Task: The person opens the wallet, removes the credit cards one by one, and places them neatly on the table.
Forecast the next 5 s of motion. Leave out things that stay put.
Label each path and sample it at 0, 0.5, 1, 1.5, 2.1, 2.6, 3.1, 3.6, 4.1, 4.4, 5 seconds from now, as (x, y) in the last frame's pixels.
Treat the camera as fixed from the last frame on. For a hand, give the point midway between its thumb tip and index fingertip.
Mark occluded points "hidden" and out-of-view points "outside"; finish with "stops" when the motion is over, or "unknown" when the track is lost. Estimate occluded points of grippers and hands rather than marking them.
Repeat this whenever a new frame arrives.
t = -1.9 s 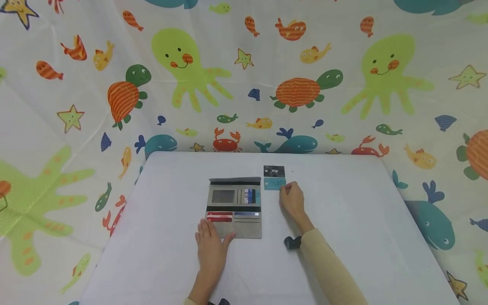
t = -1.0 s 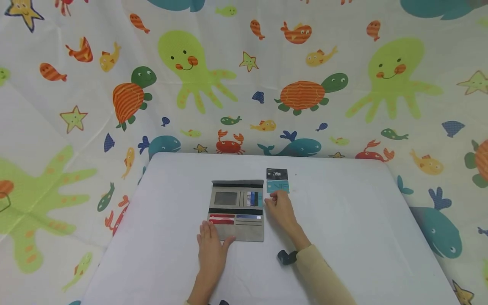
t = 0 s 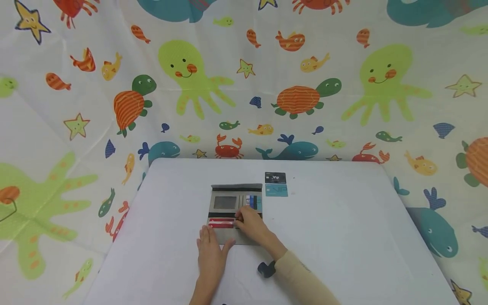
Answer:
right hand: (230, 221) (223, 227) (221, 228) (222, 227) (222, 226) (223, 225) stops

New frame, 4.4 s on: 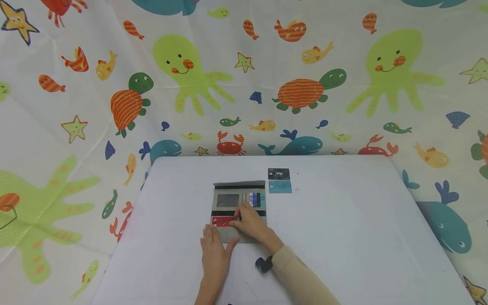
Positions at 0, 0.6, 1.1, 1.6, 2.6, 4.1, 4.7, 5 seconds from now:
dark red VIP card: (223, 221) (224, 221) (224, 221) (226, 217) (240, 205) (274, 204) (280, 202) (280, 202)
right hand: (228, 223) (228, 221) (228, 219) (230, 215) (243, 206) (280, 205) (287, 203) (287, 204)

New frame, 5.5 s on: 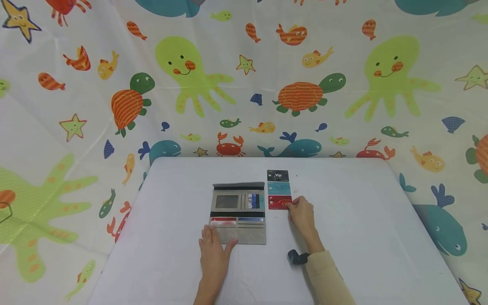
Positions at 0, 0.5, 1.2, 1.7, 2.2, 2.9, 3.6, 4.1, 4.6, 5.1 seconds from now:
right hand: (286, 206) (287, 206) (284, 204) (268, 204) (255, 208) (239, 215) (228, 222) (225, 224) stops

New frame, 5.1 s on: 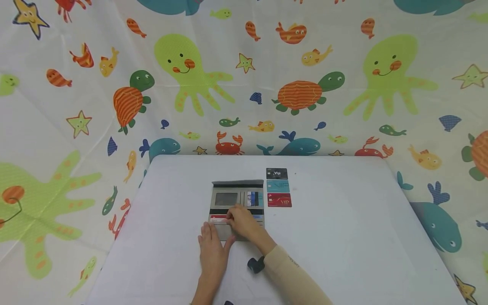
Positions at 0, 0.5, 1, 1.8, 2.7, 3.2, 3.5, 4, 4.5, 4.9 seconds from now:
pink and white card: (220, 220) (220, 220) (219, 220) (220, 219) (220, 218) (221, 217) (221, 216) (223, 213) (225, 211) (230, 210)
right hand: (222, 222) (222, 222) (222, 221) (223, 216) (223, 217) (224, 214) (224, 213) (225, 209) (225, 211) (231, 212)

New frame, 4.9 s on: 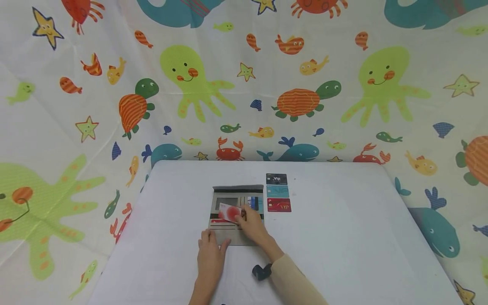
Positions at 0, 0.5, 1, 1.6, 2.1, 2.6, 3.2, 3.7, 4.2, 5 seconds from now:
pink and white card: (230, 213) (243, 207) (255, 210) (274, 218) (279, 222) (280, 220) (279, 215) (279, 215) (283, 217) (283, 217)
right hand: (231, 215) (245, 211) (261, 210) (281, 218) (286, 222) (286, 220) (287, 219) (286, 218) (267, 216) (254, 220)

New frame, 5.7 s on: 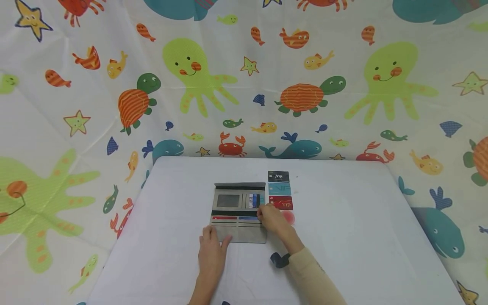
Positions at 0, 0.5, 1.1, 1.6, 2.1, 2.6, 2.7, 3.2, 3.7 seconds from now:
dark blue card: (249, 218) (249, 217) (250, 216) (250, 215) (250, 214) (251, 210) (252, 208) (253, 209) (260, 206)
right hand: (254, 219) (254, 219) (255, 216) (254, 216) (253, 212) (253, 209) (253, 207) (254, 211) (262, 206)

